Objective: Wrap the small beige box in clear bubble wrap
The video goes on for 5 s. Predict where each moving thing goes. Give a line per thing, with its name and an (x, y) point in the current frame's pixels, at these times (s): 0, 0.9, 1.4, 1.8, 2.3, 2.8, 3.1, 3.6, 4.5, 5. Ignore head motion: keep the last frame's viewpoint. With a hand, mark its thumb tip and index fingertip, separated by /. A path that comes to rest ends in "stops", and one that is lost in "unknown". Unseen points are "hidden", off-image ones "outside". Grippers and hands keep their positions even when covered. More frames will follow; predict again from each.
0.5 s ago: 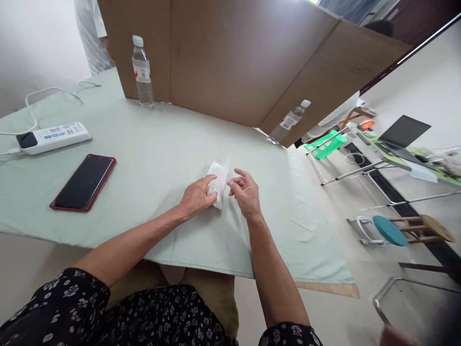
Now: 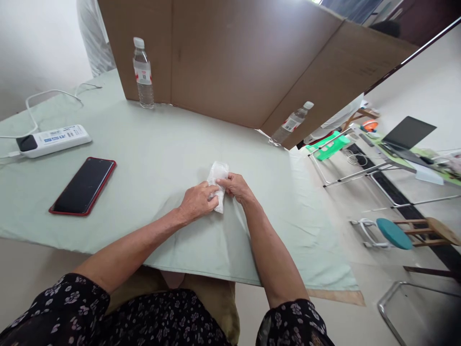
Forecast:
small beige box: (217, 192) (216, 204) (213, 199) (214, 204) (212, 207) stops
clear bubble wrap: (218, 184) (216, 202) (214, 197) (215, 199) (213, 201) stops
left hand: (214, 196)/(218, 190) (216, 201)/(212, 196) (214, 204)/(213, 196) (217, 203)/(213, 197) (215, 207)/(219, 195) (214, 211)/(219, 199) (214, 213)/(219, 201) (218, 210)/(220, 201) (215, 203)/(217, 195) (215, 204)/(214, 199)
right hand: (215, 180)/(221, 182) (220, 206)/(214, 196) (217, 200)/(215, 196) (221, 195)/(217, 200) (221, 195)/(215, 198) (224, 198)/(222, 197) (218, 197)/(214, 198) (220, 196)/(220, 200) (219, 196)/(218, 187) (218, 191)/(217, 195)

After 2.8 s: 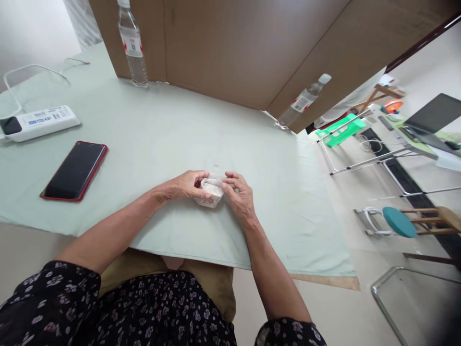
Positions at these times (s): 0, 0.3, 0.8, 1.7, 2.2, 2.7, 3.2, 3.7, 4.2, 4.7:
small beige box: (210, 196) (210, 196) (212, 196) (210, 195) (211, 196) (209, 194) (205, 188) (207, 186) stops
left hand: (211, 197)/(217, 185) (211, 199)/(217, 187) (215, 197)/(218, 187) (212, 189)/(215, 181) (212, 190)/(211, 185) (211, 185)/(210, 186) (208, 177)/(208, 181) (208, 179)/(207, 176) (205, 177)/(203, 169) (202, 193)/(207, 168)
right hand: (222, 184)/(220, 183) (216, 183)/(212, 184) (218, 182)/(219, 186) (217, 182)/(217, 173) (215, 176)/(215, 181) (215, 185)/(211, 186) (206, 193)/(204, 183) (210, 190)/(211, 180) (210, 193)/(212, 177) (215, 189)/(215, 177)

